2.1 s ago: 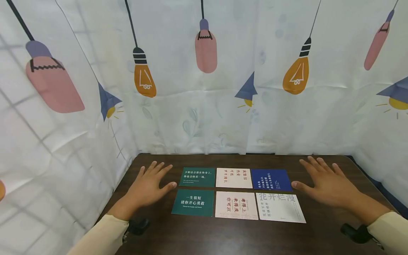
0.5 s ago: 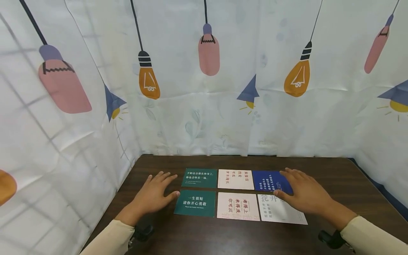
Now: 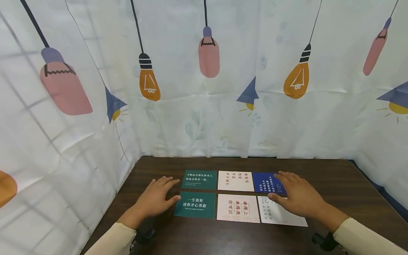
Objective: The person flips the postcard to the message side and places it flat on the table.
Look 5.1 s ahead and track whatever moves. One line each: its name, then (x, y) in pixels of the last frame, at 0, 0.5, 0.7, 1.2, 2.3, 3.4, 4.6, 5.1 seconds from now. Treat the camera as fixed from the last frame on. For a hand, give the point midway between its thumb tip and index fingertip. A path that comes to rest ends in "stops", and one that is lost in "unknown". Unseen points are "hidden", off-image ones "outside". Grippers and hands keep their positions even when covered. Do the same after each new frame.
right hand: (267, 187) (262, 189) (259, 190) (254, 192) (246, 195) (235, 199) (224, 201) (220, 202)

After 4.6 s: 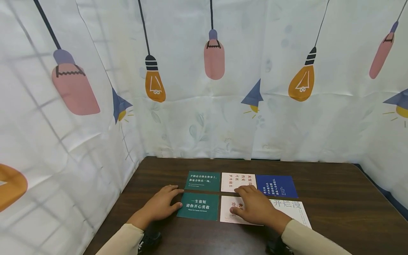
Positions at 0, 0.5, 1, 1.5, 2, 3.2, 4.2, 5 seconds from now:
right hand: (227, 203) (223, 204) (220, 204) (214, 205) (212, 205) (210, 208) (211, 206) (210, 202)

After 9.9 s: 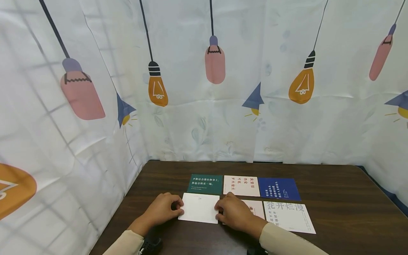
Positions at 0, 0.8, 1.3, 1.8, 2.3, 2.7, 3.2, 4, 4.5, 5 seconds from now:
left hand: (176, 212) (176, 212) (176, 211) (183, 210) (190, 210) (194, 210) (197, 211) (201, 212) (205, 212) (208, 210)
right hand: (209, 217) (209, 216) (213, 214) (221, 210) (228, 209) (232, 210) (237, 209) (244, 209) (247, 210) (250, 211)

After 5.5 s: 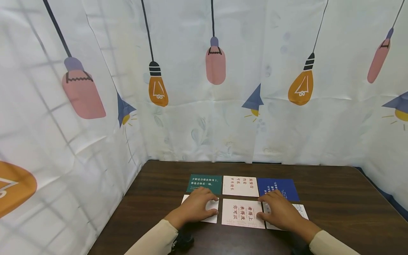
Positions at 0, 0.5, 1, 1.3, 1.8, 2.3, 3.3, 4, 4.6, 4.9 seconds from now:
pink postcard with red lettering and white back: (243, 213) (243, 213) (243, 213) (243, 213) (242, 213) (242, 212) (242, 211) (242, 205) stops
left hand: (212, 210) (216, 209) (218, 209) (219, 209) (219, 208) (219, 208) (218, 203) (215, 205) stops

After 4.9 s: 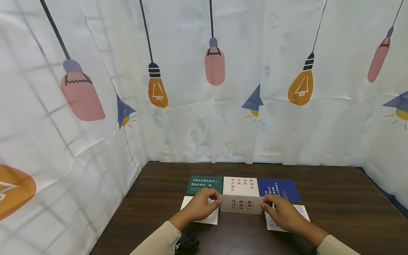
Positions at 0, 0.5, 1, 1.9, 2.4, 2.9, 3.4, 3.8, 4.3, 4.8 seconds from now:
pink postcard with red lettering and white back: (242, 204) (241, 204) (242, 207) (242, 212) stops
left hand: (214, 205) (214, 207) (215, 205) (218, 216) (218, 219) (218, 220) (218, 220) (220, 219) (227, 217) (233, 217)
right hand: (257, 208) (255, 208) (256, 210) (253, 218) (253, 221) (253, 222) (253, 223) (255, 220) (261, 217) (267, 218)

